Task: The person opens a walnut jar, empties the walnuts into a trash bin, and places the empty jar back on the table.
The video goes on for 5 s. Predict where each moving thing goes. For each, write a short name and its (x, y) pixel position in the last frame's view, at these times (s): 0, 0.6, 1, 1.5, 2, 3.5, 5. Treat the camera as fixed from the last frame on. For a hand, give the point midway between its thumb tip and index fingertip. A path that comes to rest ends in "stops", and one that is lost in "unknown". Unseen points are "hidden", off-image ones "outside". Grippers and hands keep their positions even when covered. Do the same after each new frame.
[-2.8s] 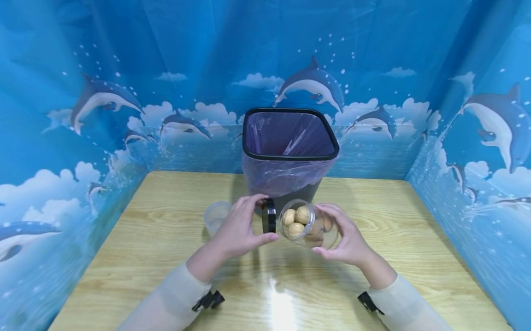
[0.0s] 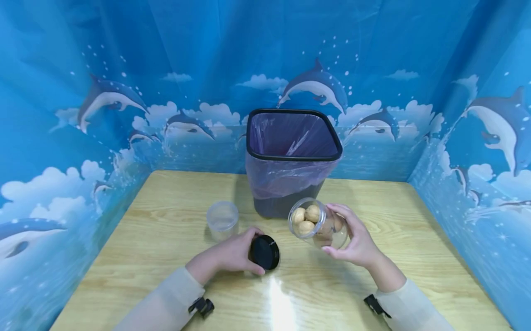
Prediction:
clear plastic jar: (319, 224) (320, 224) (320, 224) (320, 223) (321, 223) (323, 222) (335, 210)
bunch of walnuts: (314, 222) (316, 222) (316, 222) (317, 221) (318, 221) (319, 221) (331, 207)
left hand: (263, 252) (263, 253) (261, 257) (261, 257) (264, 254) (261, 169) (275, 155)
right hand: (326, 228) (327, 228) (326, 227) (327, 227) (328, 227) (330, 227) (343, 213)

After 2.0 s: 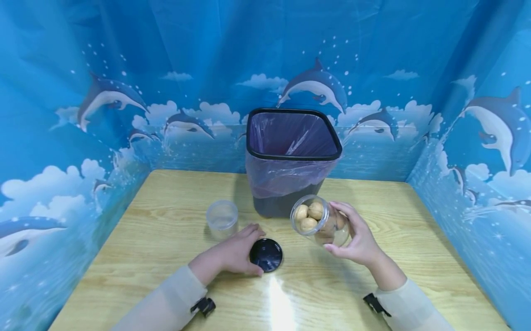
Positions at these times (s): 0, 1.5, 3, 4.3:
clear plastic jar: (321, 222) (323, 221) (334, 209) (365, 166)
bunch of walnuts: (318, 220) (319, 220) (330, 206) (361, 162)
left hand: (263, 253) (262, 169) (276, 155) unknown
right hand: (327, 226) (330, 226) (343, 212) (375, 169)

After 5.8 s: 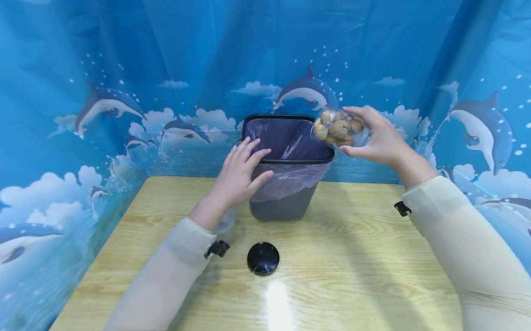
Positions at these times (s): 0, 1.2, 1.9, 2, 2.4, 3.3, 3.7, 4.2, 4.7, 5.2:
clear plastic jar: (342, 128) (336, 129) (336, 130) (336, 130) (334, 128) (329, 130) (328, 130) (326, 130) (323, 130) (319, 129)
bunch of walnuts: (336, 129) (328, 133) (333, 134) (333, 134) (331, 133) (326, 134) (326, 133) (326, 133) (324, 135) (320, 137)
right hand: (342, 128) (334, 130) (334, 130) (334, 130) (333, 129) (329, 132) (329, 133) (329, 133) (327, 134) (323, 134)

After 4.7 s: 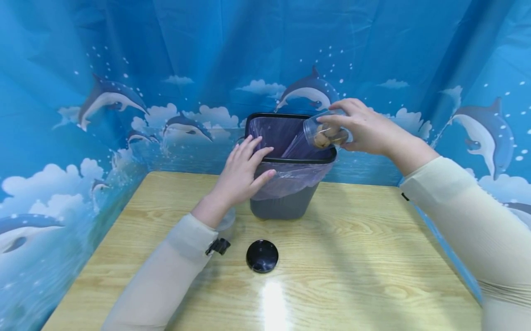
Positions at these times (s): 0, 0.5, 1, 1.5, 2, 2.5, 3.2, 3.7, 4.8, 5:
clear plastic jar: (327, 130) (323, 129) (322, 127) (323, 127) (327, 131) (326, 120) (326, 133) (327, 118) (331, 131) (332, 132)

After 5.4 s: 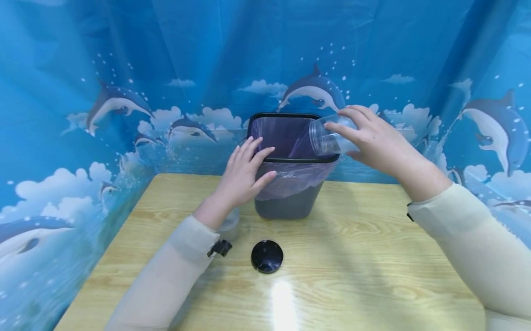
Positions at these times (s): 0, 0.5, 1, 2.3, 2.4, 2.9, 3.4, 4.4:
clear plastic jar: (335, 135) (346, 136) (351, 146) (349, 190) (347, 193) (341, 207) (337, 214) (333, 222)
right hand: (336, 140) (346, 141) (352, 155) (357, 196) (356, 199) (350, 211) (345, 218) (341, 225)

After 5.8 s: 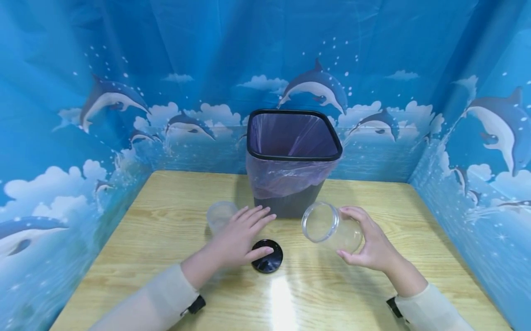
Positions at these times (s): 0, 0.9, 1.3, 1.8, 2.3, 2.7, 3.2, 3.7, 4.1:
clear plastic jar: (333, 228) (331, 231) (331, 231) (331, 231) (330, 233) (329, 234) (328, 235) stops
black round jar lid: (267, 257) (267, 257) (267, 257) (267, 257) (267, 257) (267, 258) (267, 247) (269, 239) (273, 238)
left hand: (273, 232) (274, 253) unknown
right hand: (340, 231) (336, 234) (336, 234) (336, 234) (336, 235) (335, 236) (333, 237) stops

